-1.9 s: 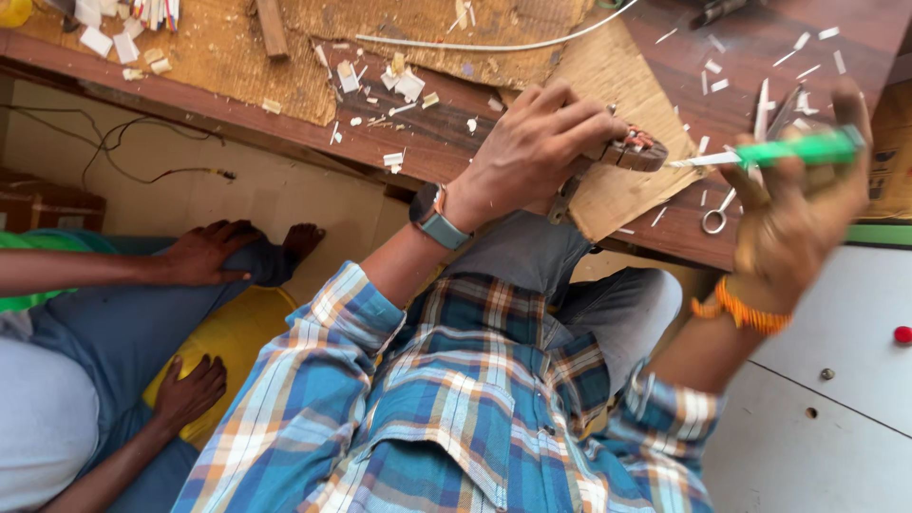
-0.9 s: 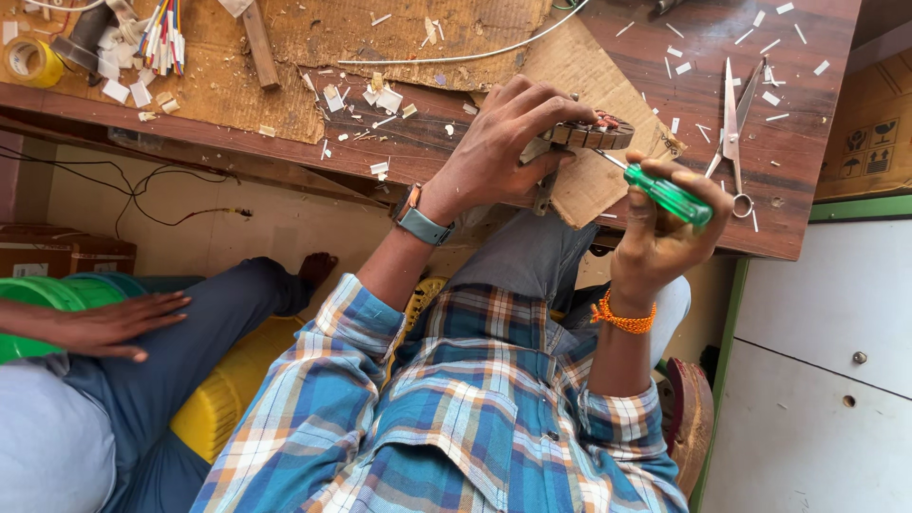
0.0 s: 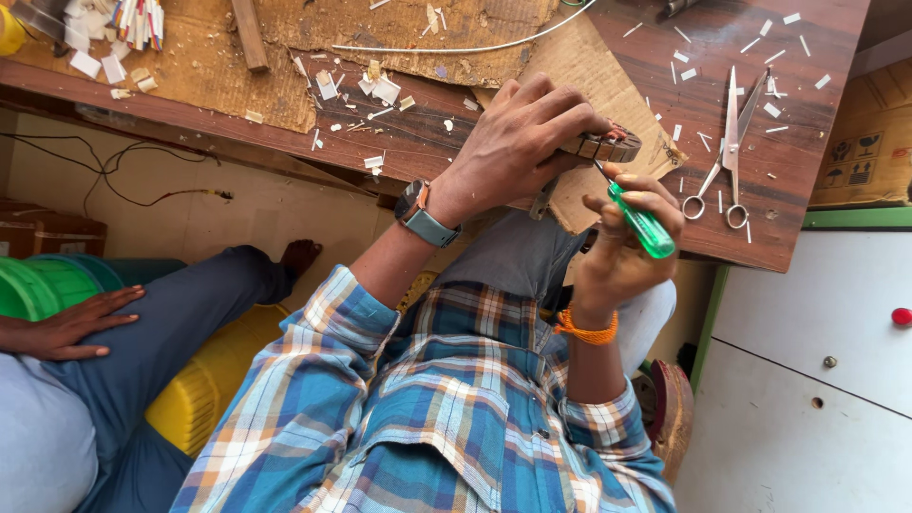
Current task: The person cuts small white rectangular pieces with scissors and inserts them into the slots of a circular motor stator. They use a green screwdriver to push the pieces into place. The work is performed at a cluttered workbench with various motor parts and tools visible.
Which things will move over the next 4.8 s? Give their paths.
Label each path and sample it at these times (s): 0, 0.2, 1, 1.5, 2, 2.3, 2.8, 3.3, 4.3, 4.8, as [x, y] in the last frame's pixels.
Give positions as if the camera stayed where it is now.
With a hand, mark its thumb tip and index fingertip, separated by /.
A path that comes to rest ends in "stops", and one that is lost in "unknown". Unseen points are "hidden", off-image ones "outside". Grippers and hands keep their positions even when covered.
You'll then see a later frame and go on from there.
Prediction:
circular motor stator with shaft: [598, 144] [592, 139] [587, 119] [585, 121] [596, 120] [602, 117] [586, 121] [590, 113] [590, 116] [589, 98]
green screwdriver: [637, 219] [726, 224] [679, 167] [668, 151] [757, 225] [753, 182] [686, 131] [691, 152] [716, 144] [637, 41]
left hand: [581, 164]/[603, 123] [576, 174]/[596, 123] [591, 157]/[578, 117] [581, 158]/[570, 120] [575, 141]/[608, 108] [581, 139]/[602, 95] [579, 144]/[604, 92] [597, 138]/[612, 88] [593, 142]/[602, 89] [575, 124]/[593, 77]
right hand: [616, 206]/[638, 194] [702, 216]/[735, 202] [658, 152]/[685, 144] [658, 133]/[691, 120] [752, 215]/[763, 210] [741, 171]/[762, 156] [667, 109]/[694, 91] [675, 146]/[699, 115] [705, 121]/[726, 105] [690, 84]/[697, 66]

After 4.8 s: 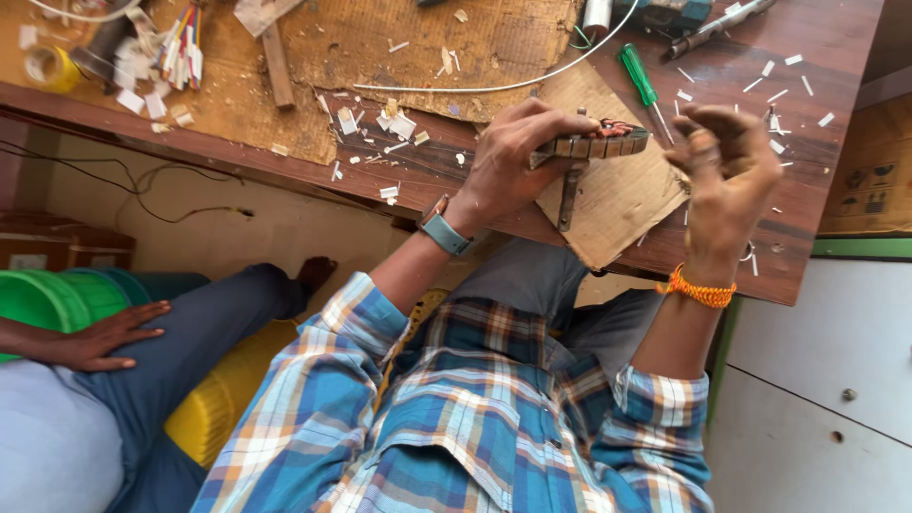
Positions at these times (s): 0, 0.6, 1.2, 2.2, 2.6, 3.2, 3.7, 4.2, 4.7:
steel scissors: [751, 214] [751, 214] [751, 214] [751, 214] [751, 214] [751, 214] [712, 247] [665, 341] [560, 330]
small white insulation piece: hidden hidden hidden [456, 187] [448, 204] [369, 213] [391, 163] [505, 229] [565, 272]
left hand: [579, 163]/[595, 123] [561, 173]/[584, 133] [598, 181]/[603, 110] [456, 236]/[441, 181] [446, 204]/[449, 193] [362, 184]/[377, 198] [397, 169]/[381, 142] [495, 226]/[504, 213] [567, 262]/[569, 263]
right hand: [689, 127]/[696, 110] [596, 168]/[602, 122] [621, 170]/[639, 119] [773, 285]/[759, 283] [734, 219]/[740, 236] unknown

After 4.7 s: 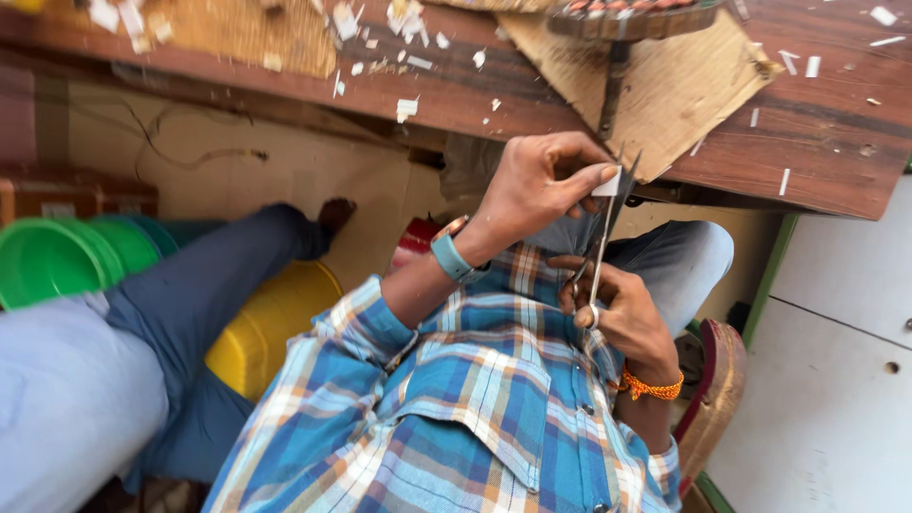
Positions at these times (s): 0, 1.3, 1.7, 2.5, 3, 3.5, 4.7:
steel scissors: [606, 239] [725, 222] [734, 238] [607, 240] [612, 236] [609, 228] [601, 225]
small white insulation piece: [607, 181] [609, 233] [622, 232] [604, 191] [601, 187] [598, 183] [602, 167]
left hand: [611, 168]/[613, 171] [608, 232]/[621, 174] [618, 236]/[623, 226] [596, 187]/[599, 188] [596, 182]/[601, 185] [593, 178]/[596, 182] [591, 163]/[601, 151]
right hand: [568, 320]/[556, 266] [618, 239]/[642, 206] [616, 245]/[643, 226] [579, 318]/[561, 263] [605, 317]/[581, 278] [584, 297]/[586, 277] [558, 312]/[566, 263]

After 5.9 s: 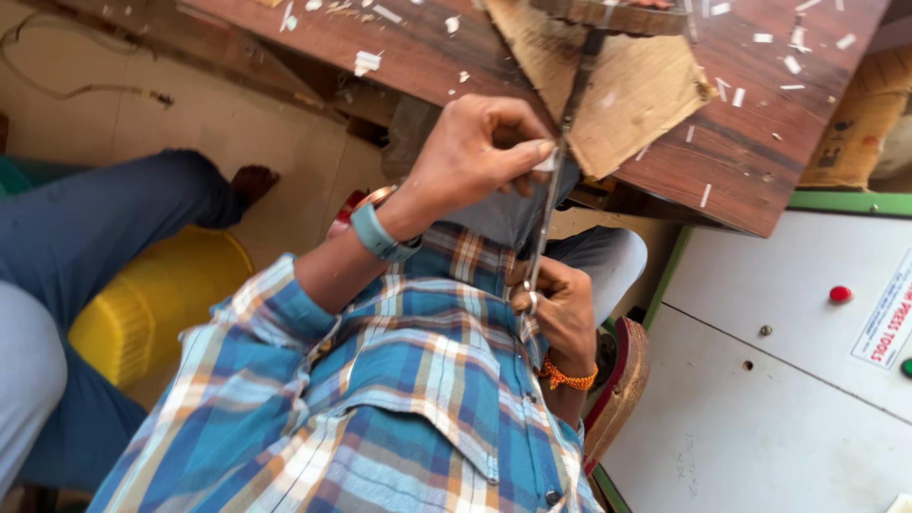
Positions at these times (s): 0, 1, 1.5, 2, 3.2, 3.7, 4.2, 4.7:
steel scissors: [549, 207] [735, 123] stops
small white insulation piece: [546, 161] [557, 184] [581, 193] [583, 174] [575, 150] [582, 153] [563, 162] [563, 152]
left hand: [545, 148]/[546, 150] [554, 181]/[555, 175] [579, 195]/[578, 190] [575, 173]/[576, 172] [562, 160]/[564, 149] [576, 160]/[582, 145] [557, 157]/[558, 157] [562, 163]/[560, 153]
right hand: [512, 293]/[512, 280] [629, 194]/[642, 164] [584, 201]/[593, 192] [588, 185]/[590, 169] [566, 157]/[571, 142] [587, 154]/[602, 142] [566, 169]/[578, 156] [567, 156]/[567, 147]

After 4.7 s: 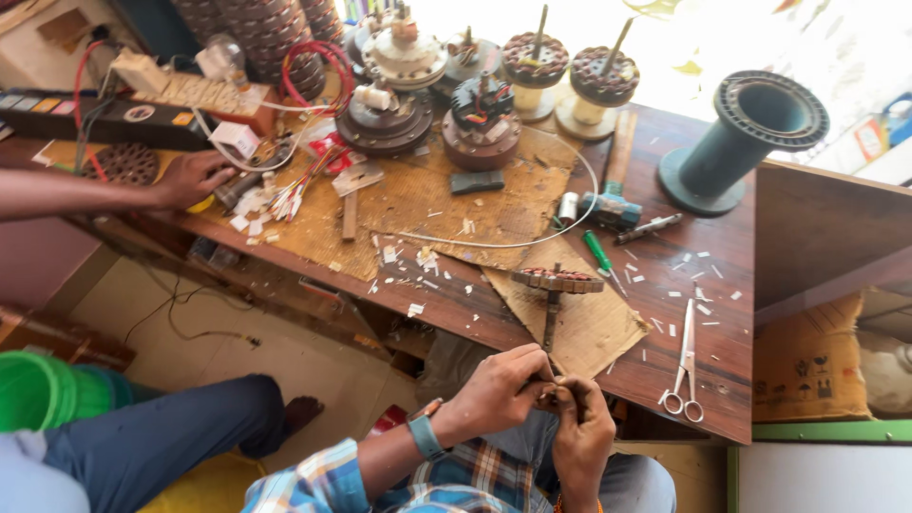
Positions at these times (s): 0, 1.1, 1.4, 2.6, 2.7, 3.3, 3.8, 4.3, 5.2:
circular motor stator with shaft: [557, 282] [557, 282] [557, 282] [557, 282] [557, 282] [557, 282] [569, 284] [572, 304] [570, 292]
small white insulation piece: [553, 382] [527, 417] [560, 427] [575, 435] [574, 443] [572, 440] [570, 438] [615, 445] [570, 304]
left hand: [549, 387]/[545, 380] [526, 415]/[518, 403] [546, 402]/[553, 386] [451, 474]/[482, 475] [442, 486]/[474, 488] [527, 314]/[544, 271] [551, 298]/[575, 267] [563, 308]/[576, 275] [563, 301]/[583, 271]
right hand: [560, 387]/[560, 380] [534, 409]/[523, 405] [572, 425]/[564, 423] [575, 424]/[576, 419] [575, 433]/[577, 426] [565, 384]/[569, 380] [574, 431]/[577, 418] [621, 445]/[624, 444] [579, 305]/[582, 302]

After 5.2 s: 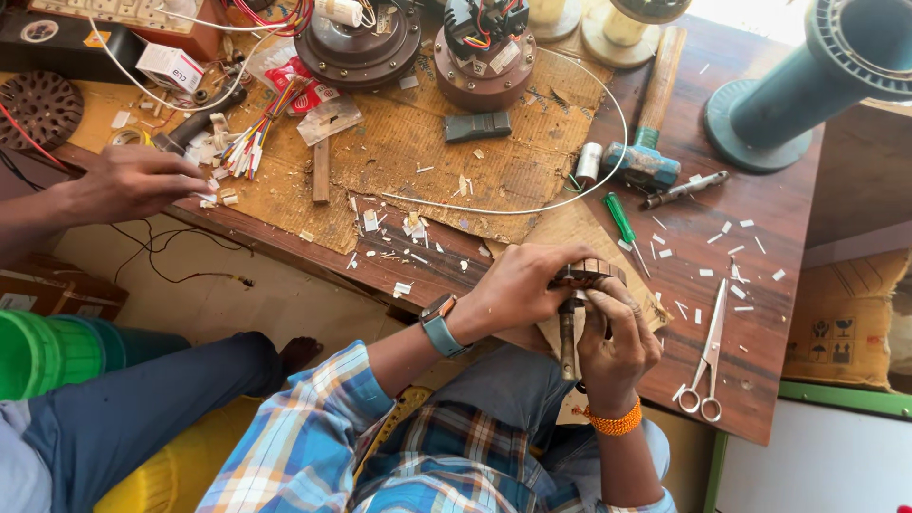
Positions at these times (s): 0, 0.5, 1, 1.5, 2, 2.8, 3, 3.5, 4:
circular motor stator with shaft: [583, 278] [586, 275] [588, 281] [581, 292] [587, 297] [603, 296] [601, 300] [576, 316] [572, 326]
small white insulation piece: [581, 294] [621, 294] [600, 289] [599, 300] [601, 305] [605, 304] [601, 309] [582, 327] hidden
left hand: [573, 287]/[600, 254] [584, 280]/[594, 248] [590, 286]/[597, 260] [583, 301]/[609, 266] [581, 313]/[591, 284] [598, 311]/[581, 291] [596, 316]/[584, 294] [567, 335]/[578, 296] [563, 337]/[551, 301]
right hand: [592, 293]/[596, 293] [624, 292]/[633, 289] [613, 293]/[614, 285] [605, 306]/[616, 297] [607, 307]/[617, 303] [616, 310]/[610, 303] [608, 320]/[606, 308] [571, 333]/[597, 291] [568, 338]/[587, 307]

